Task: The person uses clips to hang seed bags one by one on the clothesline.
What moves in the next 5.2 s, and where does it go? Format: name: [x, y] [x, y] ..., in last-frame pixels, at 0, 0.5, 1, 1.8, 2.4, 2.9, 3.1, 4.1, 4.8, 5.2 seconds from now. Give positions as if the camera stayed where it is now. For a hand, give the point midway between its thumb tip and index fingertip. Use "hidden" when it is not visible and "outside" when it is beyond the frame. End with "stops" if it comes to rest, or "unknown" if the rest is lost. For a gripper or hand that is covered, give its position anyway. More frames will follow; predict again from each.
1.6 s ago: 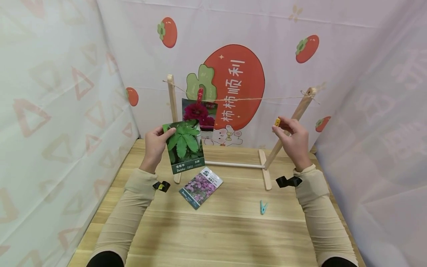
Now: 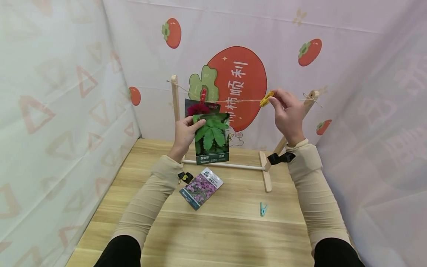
green leaf seed packet: [211, 139] [224, 138] [230, 134] [238, 128] stops
yellow clothespin: [266, 99] [258, 92] [248, 96] [243, 103] stops
left hand: [204, 120] [217, 119] [225, 116] [233, 110] [231, 112] [224, 117] [221, 119] [218, 126] [215, 136] [214, 142]
right hand: [271, 93] [262, 85] [251, 88] [244, 94] [243, 95] [243, 97] [243, 97] [247, 122] [245, 136] [244, 144]

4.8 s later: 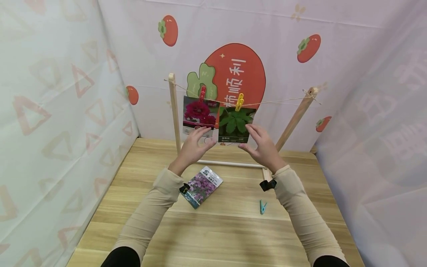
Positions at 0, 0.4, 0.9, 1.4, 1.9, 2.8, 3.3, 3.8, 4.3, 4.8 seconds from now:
left hand: [213, 135] [212, 141] [210, 147] [208, 154] [206, 160] [202, 168] [203, 173] [202, 178] [201, 184] [200, 187]
right hand: [243, 135] [243, 143] [244, 150] [246, 160] [248, 169] [255, 184] [257, 193] [262, 200] [261, 207] [265, 213]

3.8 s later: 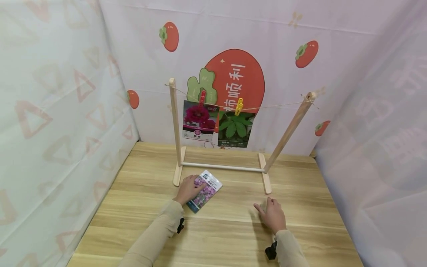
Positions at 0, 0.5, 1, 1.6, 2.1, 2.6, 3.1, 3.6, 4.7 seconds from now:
purple flower seed packet: [204, 191] [203, 192] [203, 191] [201, 196] [200, 198] [201, 200] [202, 197] [202, 189] [202, 180]
light blue clothespin: [262, 211] [262, 211] [262, 210] [262, 209] [264, 206] [266, 203] [263, 201] [261, 195] [265, 181]
left hand: [202, 181] [201, 187] [199, 191] [194, 191] [194, 193] [195, 192] [195, 190] [193, 183] [192, 176]
right hand: [262, 203] [261, 211] [265, 217] [263, 212] [263, 210] [263, 208] [261, 203] [259, 197] [264, 182]

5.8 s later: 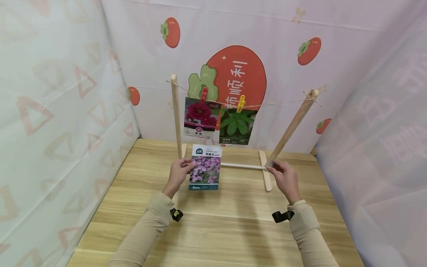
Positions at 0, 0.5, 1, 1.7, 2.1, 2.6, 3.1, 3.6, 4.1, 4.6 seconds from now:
purple flower seed packet: [205, 168] [207, 163] [210, 159] [212, 153] [215, 151] [218, 148] [223, 145] [233, 143] [243, 145] [254, 144]
light blue clothespin: [272, 164] [275, 157] [276, 153] [278, 145] [282, 140] [280, 133] [283, 124] [287, 113] [287, 106] [288, 97]
left hand: [194, 163] [196, 158] [197, 155] [199, 148] [202, 146] [205, 143] [210, 140] [220, 138] [231, 140] [241, 139]
right hand: [271, 166] [275, 160] [277, 154] [278, 147] [281, 141] [281, 133] [285, 122] [289, 112] [290, 104] [295, 91]

